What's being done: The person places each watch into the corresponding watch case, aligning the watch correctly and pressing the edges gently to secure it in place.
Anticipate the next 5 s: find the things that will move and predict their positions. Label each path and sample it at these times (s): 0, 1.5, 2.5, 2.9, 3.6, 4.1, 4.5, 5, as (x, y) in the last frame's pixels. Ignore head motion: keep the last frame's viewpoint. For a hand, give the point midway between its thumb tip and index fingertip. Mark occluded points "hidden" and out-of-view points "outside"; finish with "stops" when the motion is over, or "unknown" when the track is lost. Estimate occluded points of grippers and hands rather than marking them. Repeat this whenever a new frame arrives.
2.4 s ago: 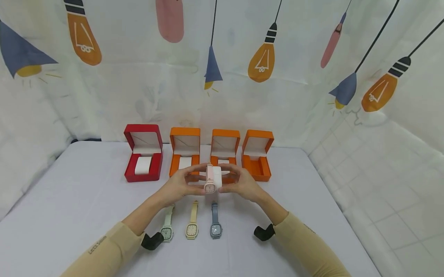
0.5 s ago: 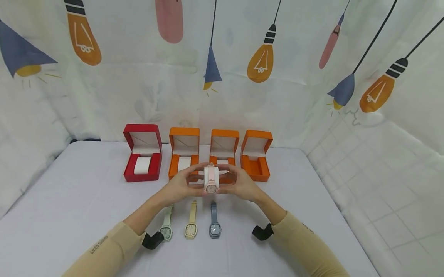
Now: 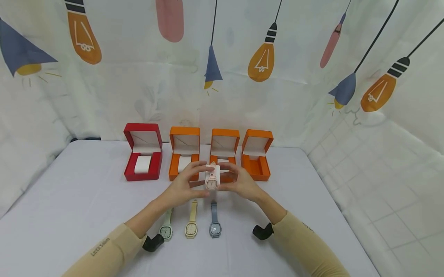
pink watch: (212, 184) (210, 181) (210, 180) (210, 179) stops

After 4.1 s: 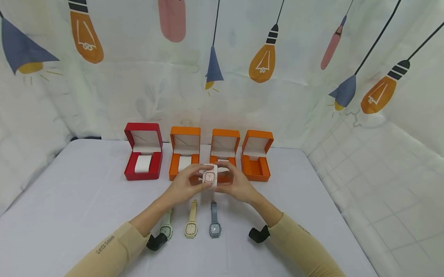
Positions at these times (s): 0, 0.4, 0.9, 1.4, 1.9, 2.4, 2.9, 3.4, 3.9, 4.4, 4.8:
pink watch: (209, 177) (209, 176) (211, 176) (212, 176) (214, 177) (216, 176) (226, 175) (244, 166) (255, 161) (258, 162) (259, 162)
white watch cushion: (211, 177) (211, 177) (211, 177) (212, 176) (214, 177) (215, 176) (224, 176) (241, 168) (254, 163) (257, 164) (257, 164)
right hand: (207, 177) (206, 178) (207, 178) (207, 177) (208, 179) (210, 178) (220, 177) (237, 169) (250, 164) stops

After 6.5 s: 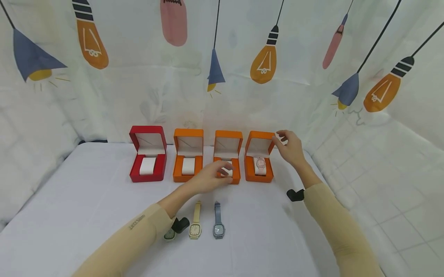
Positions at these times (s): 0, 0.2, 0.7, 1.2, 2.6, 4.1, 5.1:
left hand: (226, 176) (230, 171) (235, 161) (242, 153) (251, 138) (252, 141) (253, 145)
right hand: (269, 135) (270, 132) (266, 132) (264, 134) (265, 135) (266, 142) (266, 147)

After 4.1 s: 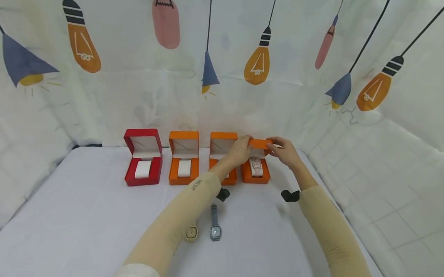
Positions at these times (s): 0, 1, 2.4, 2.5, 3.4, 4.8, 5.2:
left hand: (247, 142) (248, 146) (248, 150) (248, 150) (250, 154) (250, 170) (249, 171)
right hand: (261, 142) (261, 147) (262, 151) (262, 151) (263, 154) (261, 169) (261, 170)

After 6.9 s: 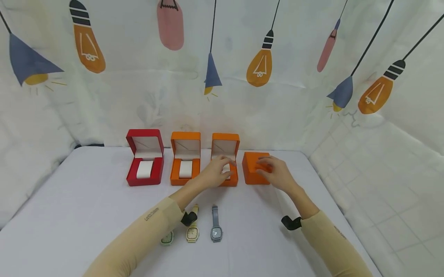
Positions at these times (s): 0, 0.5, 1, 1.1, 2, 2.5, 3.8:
left hand: (227, 170) (218, 175) (211, 180) (211, 181) (208, 189) (204, 202) (205, 218)
right hand: (251, 168) (235, 167) (222, 170) (221, 171) stops

